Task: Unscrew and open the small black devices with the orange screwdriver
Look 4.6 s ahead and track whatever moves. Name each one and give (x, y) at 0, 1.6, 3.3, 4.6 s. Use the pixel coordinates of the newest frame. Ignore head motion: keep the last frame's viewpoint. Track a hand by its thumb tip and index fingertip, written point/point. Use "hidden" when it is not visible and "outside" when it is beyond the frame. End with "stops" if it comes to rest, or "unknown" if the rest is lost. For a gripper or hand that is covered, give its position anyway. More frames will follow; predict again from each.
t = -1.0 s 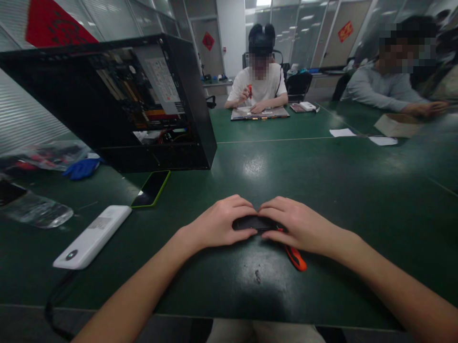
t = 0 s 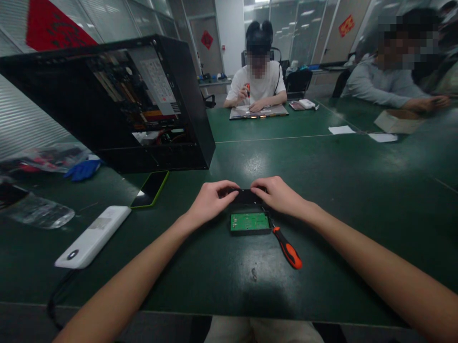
black device cover: (245, 197) (245, 203) (242, 200) (323, 175)
black device base with green circuit board: (250, 224) (250, 224) (446, 180) (440, 188)
left hand: (239, 193)/(241, 191) (236, 201)/(239, 198) (239, 208)/(241, 196) (241, 205)/(247, 200)

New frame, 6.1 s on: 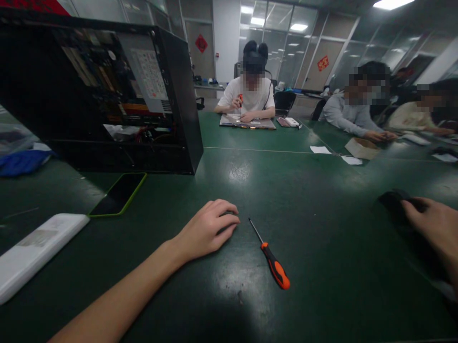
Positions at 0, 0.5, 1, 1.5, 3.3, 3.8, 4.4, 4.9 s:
orange and black screwdriver: (272, 261) (272, 261) (272, 261) (272, 261) (272, 261) (272, 261) (276, 263) (293, 238)
dark gray device cover: hidden hidden hidden hidden (426, 237) (252, 240) (242, 236) (243, 236)
black device base with green circuit board: hidden hidden hidden hidden (422, 245) (252, 253) (245, 247) (247, 246)
left hand: (234, 226)/(239, 227) (234, 229)/(240, 229) (235, 231)/(241, 232) (234, 229)/(240, 231) (236, 231)/(241, 232) (239, 244)/(245, 209) (242, 249)/(249, 227) (245, 247)/(250, 229)
right hand: (400, 202)/(409, 204) (401, 203)/(408, 204) (399, 202)/(406, 201) (396, 199)/(402, 200) (428, 250)/(429, 222) (268, 250)/(249, 223) (266, 267)/(262, 233) (299, 248)/(289, 230)

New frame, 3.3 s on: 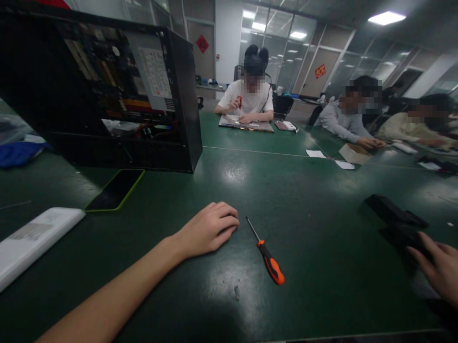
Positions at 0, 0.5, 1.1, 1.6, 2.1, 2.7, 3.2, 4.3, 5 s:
orange and black screwdriver: (267, 256) (267, 256) (272, 259) (289, 235) (273, 203) (279, 206) (277, 206) (266, 207) (270, 197)
dark gray device cover: (411, 238) (250, 236) (241, 234) (241, 233) (243, 235) (243, 234) (243, 235) (245, 231) (247, 225)
black device base with green circuit board: (407, 246) (250, 248) (243, 243) (245, 243) (250, 246) (249, 245) (249, 247) (250, 241) (254, 234)
left hand: (234, 228)/(239, 229) (237, 240)/(244, 207) (240, 246)/(247, 225) (243, 244)/(248, 227) (249, 244)/(255, 225) (251, 245)/(255, 227) (251, 245)/(255, 228) (254, 241)/(256, 224) (252, 235)/(254, 220)
right hand: (413, 250)/(414, 224) (266, 247)/(247, 220) (263, 263)/(260, 231) (295, 244)/(286, 228) (273, 202)/(267, 186) (281, 204)/(278, 186) (278, 203)/(277, 185) (260, 204)/(257, 201) (267, 201)/(253, 191)

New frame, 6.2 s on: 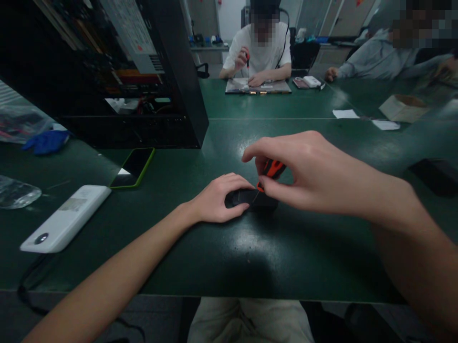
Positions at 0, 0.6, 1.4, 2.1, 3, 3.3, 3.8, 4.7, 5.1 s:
orange and black screwdriver: (267, 178) (266, 172) (271, 166) (260, 177) (264, 183) (268, 179) (271, 184) (309, 189) (327, 190)
dark gray device cover: (250, 198) (252, 198) (252, 199) (249, 199) (249, 198) (251, 196) (250, 198) (255, 198) (260, 198)
left hand: (248, 206)/(255, 193) (248, 206)/(256, 191) (247, 206)/(257, 192) (247, 206)/(254, 193) (247, 206)/(256, 192) (247, 206)/(253, 189) (248, 210)/(255, 192) (258, 211)/(264, 191) (273, 210)/(275, 194)
right hand: (264, 178)/(244, 167) (260, 164)/(250, 151) (261, 156)/(265, 149) (259, 180)/(238, 168) (262, 184)/(248, 188) (261, 186)/(256, 183) (262, 186)/(257, 188) (314, 195)/(298, 196) (326, 196)/(310, 194)

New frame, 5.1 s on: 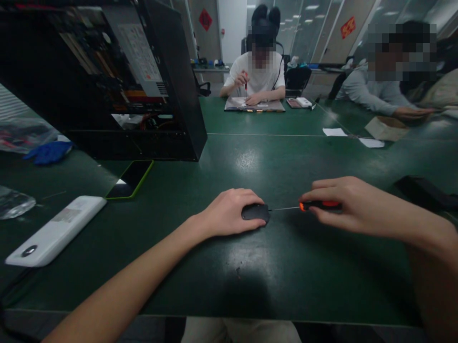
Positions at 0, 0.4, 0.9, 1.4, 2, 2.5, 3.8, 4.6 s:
orange and black screwdriver: (313, 205) (316, 206) (314, 212) (310, 208) (308, 210) (292, 212) (304, 210) (301, 202)
right hand: (313, 211)/(299, 209) (315, 213)/(300, 209) (309, 216)/(297, 214) (303, 216)/(298, 219) (298, 214)/(297, 222) (305, 217)/(304, 218) (296, 217)/(293, 217) (295, 210)/(299, 213)

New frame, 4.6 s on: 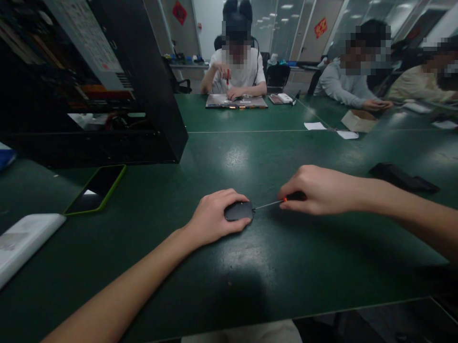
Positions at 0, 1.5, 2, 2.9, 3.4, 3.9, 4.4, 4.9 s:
orange and black screwdriver: (288, 198) (281, 205) (273, 212) (258, 213) (256, 213) (257, 214) (274, 198) (270, 202)
dark gray device cover: (237, 211) (235, 213) (236, 214) (230, 214) (228, 213) (229, 214) (224, 194) (221, 191)
left hand: (247, 220)/(248, 205) (248, 223)/(248, 207) (248, 224)/(249, 208) (231, 230)/(237, 205) (225, 227)/(231, 206) (226, 226)/(231, 206) (221, 201)/(226, 188) (220, 184)/(220, 189)
right hand: (282, 207)/(287, 209) (287, 212)/(281, 206) (279, 218)/(274, 212) (262, 219)/(256, 215) (259, 219)/(253, 214) (261, 220)/(256, 214) (275, 204)/(270, 200) (270, 206)/(266, 203)

